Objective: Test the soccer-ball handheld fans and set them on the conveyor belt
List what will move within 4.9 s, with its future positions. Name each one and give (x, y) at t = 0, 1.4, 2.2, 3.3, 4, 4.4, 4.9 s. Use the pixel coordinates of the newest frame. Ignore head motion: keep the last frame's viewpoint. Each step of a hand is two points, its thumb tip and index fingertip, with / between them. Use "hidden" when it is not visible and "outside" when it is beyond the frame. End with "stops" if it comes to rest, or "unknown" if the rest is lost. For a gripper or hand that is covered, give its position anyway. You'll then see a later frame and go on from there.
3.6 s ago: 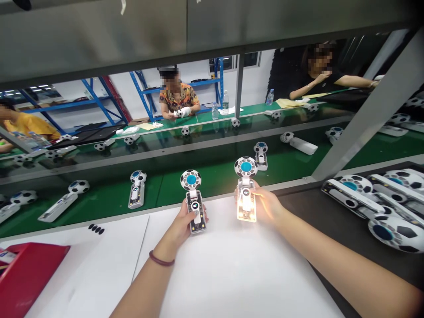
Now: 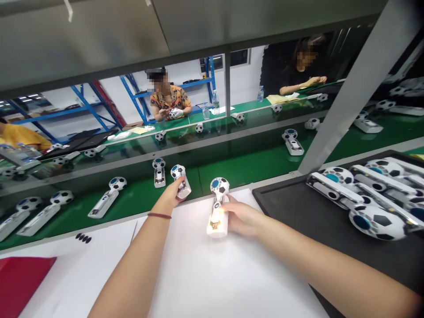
soccer-ball handheld fan: (218, 208) (220, 197) (219, 199) (298, 209) (314, 197) stops
soccer-ball handheld fan: (180, 181) (183, 218) (184, 218) (185, 219) (181, 224) (183, 226) (186, 227)
left hand: (186, 177)/(186, 183) (192, 218)/(187, 216) (192, 219)/(187, 216) (195, 226)/(190, 211) (191, 228)/(189, 213) (192, 232)/(191, 211) (196, 241)/(194, 211)
right hand: (221, 209)/(219, 196) (220, 210)/(220, 182) (219, 213)/(219, 182) (304, 217)/(305, 205) (281, 187)/(284, 172) (187, 202)/(190, 196) (188, 204)/(190, 200)

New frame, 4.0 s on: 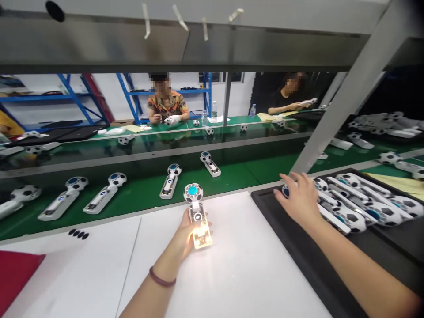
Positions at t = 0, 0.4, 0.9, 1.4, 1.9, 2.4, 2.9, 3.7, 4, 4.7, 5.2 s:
soccer-ball handheld fan: (198, 216) (197, 219) (202, 216) (205, 219) (216, 215) (228, 184) (235, 169) (245, 162) stops
soccer-ball handheld fan: (170, 181) (170, 181) (170, 181) (170, 181) (170, 181) (205, 173) (212, 181) (228, 199) (226, 202) (219, 210) (220, 212)
soccer-ball handheld fan: (105, 193) (105, 193) (105, 193) (105, 193) (105, 193) (105, 193) (105, 193) (172, 181) (201, 176) (199, 217) (198, 212)
left hand: (205, 221)/(199, 209) (206, 223)/(201, 207) (210, 231)/(203, 208) (213, 236)/(207, 209) (218, 237)/(214, 203) (214, 180)/(202, 173) unknown
right hand: (277, 189)/(280, 177) (200, 198)/(198, 194) (201, 200)/(199, 197) (201, 209)/(193, 209) (210, 211)/(200, 205) unknown

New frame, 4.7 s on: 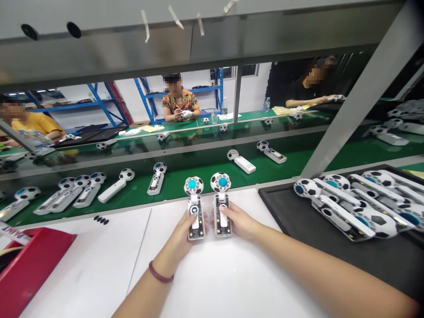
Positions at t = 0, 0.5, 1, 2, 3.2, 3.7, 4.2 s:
soccer-ball handheld fan: (221, 204) (219, 203) (219, 202) (219, 199) (234, 191) hidden hidden
soccer-ball handheld fan: (195, 208) (195, 204) (196, 203) (194, 202) (190, 203) (188, 178) (187, 168)
left hand: (200, 215)/(201, 211) (202, 218)/(200, 211) (201, 218)/(200, 211) (201, 219)/(199, 209) (201, 229)/(201, 210) unknown
right hand: (220, 207)/(218, 204) (219, 215)/(218, 202) (219, 213)/(219, 199) (222, 217)/(220, 196) (235, 217)/(232, 188) unknown

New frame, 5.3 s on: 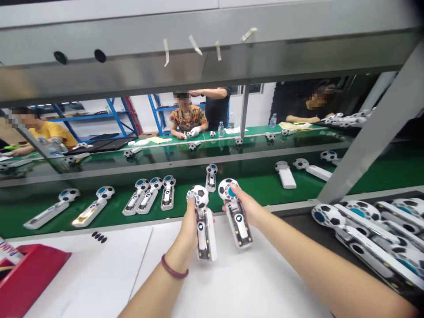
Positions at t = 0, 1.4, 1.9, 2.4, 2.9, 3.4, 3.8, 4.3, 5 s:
soccer-ball handheld fan: (235, 213) (231, 223) (231, 223) (230, 223) (230, 223) (243, 225) hidden hidden (256, 169)
soccer-ball handheld fan: (203, 223) (205, 231) (205, 231) (207, 232) (206, 233) (207, 240) hidden hidden (193, 175)
left hand: (191, 194)/(206, 207) (213, 245)/(208, 231) (212, 244)/(208, 230) (215, 250)/(209, 230) (214, 251)/(209, 232) (214, 262)/(210, 237) unknown
right hand: (232, 184)/(227, 194) (229, 236)/(230, 222) (230, 235)/(229, 221) (231, 242)/(228, 218) (232, 242)/(229, 217) (241, 246)/(236, 216) unknown

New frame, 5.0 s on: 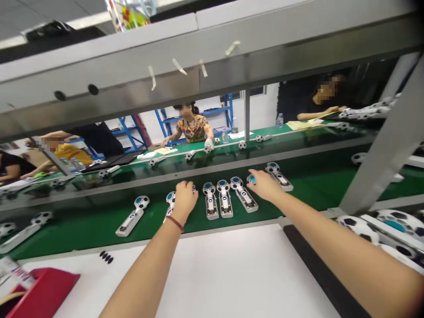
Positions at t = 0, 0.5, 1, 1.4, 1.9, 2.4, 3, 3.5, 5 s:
soccer-ball handheld fan: (257, 185) (293, 197) stops
soccer-ball handheld fan: (188, 195) (199, 206) stops
soccer-ball handheld fan: (243, 194) (254, 193) (265, 236) (240, 254) (238, 257) (239, 256) (240, 255) (242, 255) (295, 186)
soccer-ball handheld fan: (225, 198) (239, 198) (218, 249) (210, 259) (213, 261) (212, 260) (213, 261) (214, 264) hidden
left hand: (198, 193)/(195, 183) (245, 190)/(242, 191) (201, 215)/(220, 228) (216, 272)/(214, 257) (223, 277)/(217, 252) (223, 274)/(217, 253) (224, 283)/(216, 254) (223, 286)/(216, 257) unknown
right hand: (249, 186)/(250, 171) (244, 192)/(249, 190) (259, 208)/(251, 212) (236, 265)/(233, 246) (238, 274)/(234, 241) (239, 271)/(233, 242) (242, 278)/(237, 240) (243, 276)/(239, 239) (278, 178)/(288, 159)

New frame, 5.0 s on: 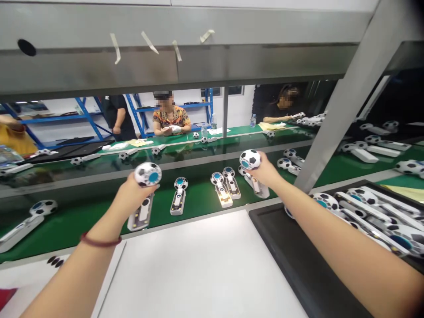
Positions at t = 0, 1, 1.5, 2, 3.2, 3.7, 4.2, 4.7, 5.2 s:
soccer-ball handheld fan: (231, 182) (235, 183) (226, 220) (212, 281) (194, 264) (189, 269) stops
soccer-ball handheld fan: (255, 172) (254, 191) stops
soccer-ball handheld fan: (221, 189) (225, 190) (228, 214) (232, 248) (234, 257) stops
soccer-ball handheld fan: (179, 195) (181, 193) (132, 234) (144, 236) (162, 268) stops
right hand: (246, 169)/(255, 153) (223, 192)/(231, 191) unknown

